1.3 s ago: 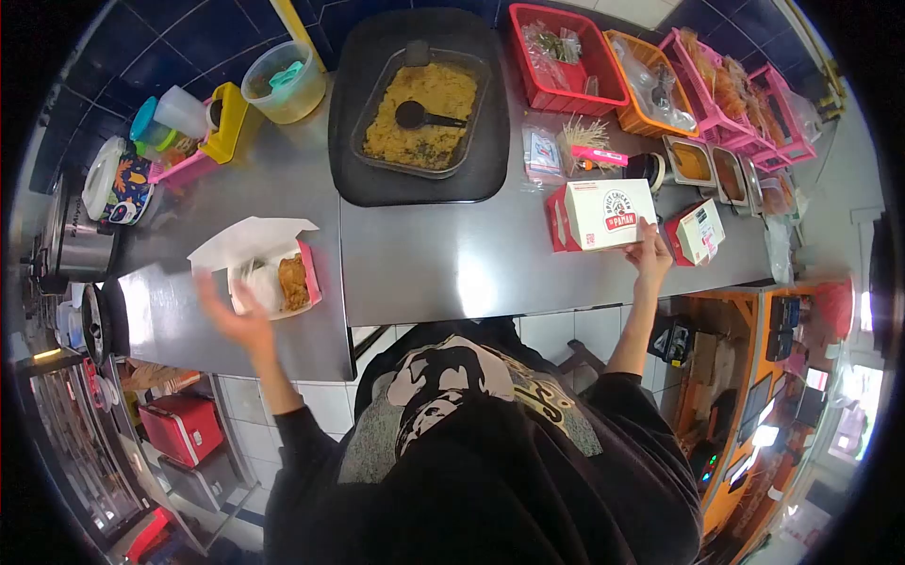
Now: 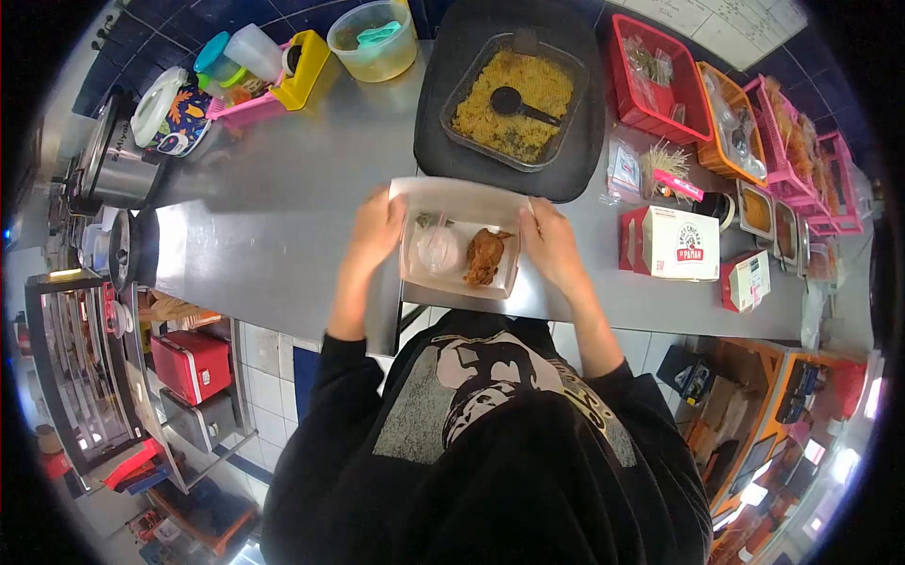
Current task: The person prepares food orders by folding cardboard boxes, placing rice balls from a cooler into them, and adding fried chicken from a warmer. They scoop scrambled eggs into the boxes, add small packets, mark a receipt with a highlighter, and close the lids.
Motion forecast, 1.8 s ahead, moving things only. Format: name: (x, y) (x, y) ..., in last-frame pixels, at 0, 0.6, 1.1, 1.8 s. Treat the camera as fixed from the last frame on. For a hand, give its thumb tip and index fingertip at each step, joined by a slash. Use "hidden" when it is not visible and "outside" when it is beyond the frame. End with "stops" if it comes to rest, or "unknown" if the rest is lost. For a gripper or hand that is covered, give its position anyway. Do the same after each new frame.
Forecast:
white and red cardboard meal box with rice and fried chicken: (460, 244) (453, 266) (449, 265) (459, 264)
left hand: (393, 199)/(398, 199) (407, 277)/(411, 239) (433, 254)/(413, 216) (421, 308)/(450, 240)
right hand: (524, 216)/(520, 195) (509, 278)/(504, 246) (467, 286)/(468, 236) (491, 310)/(466, 273)

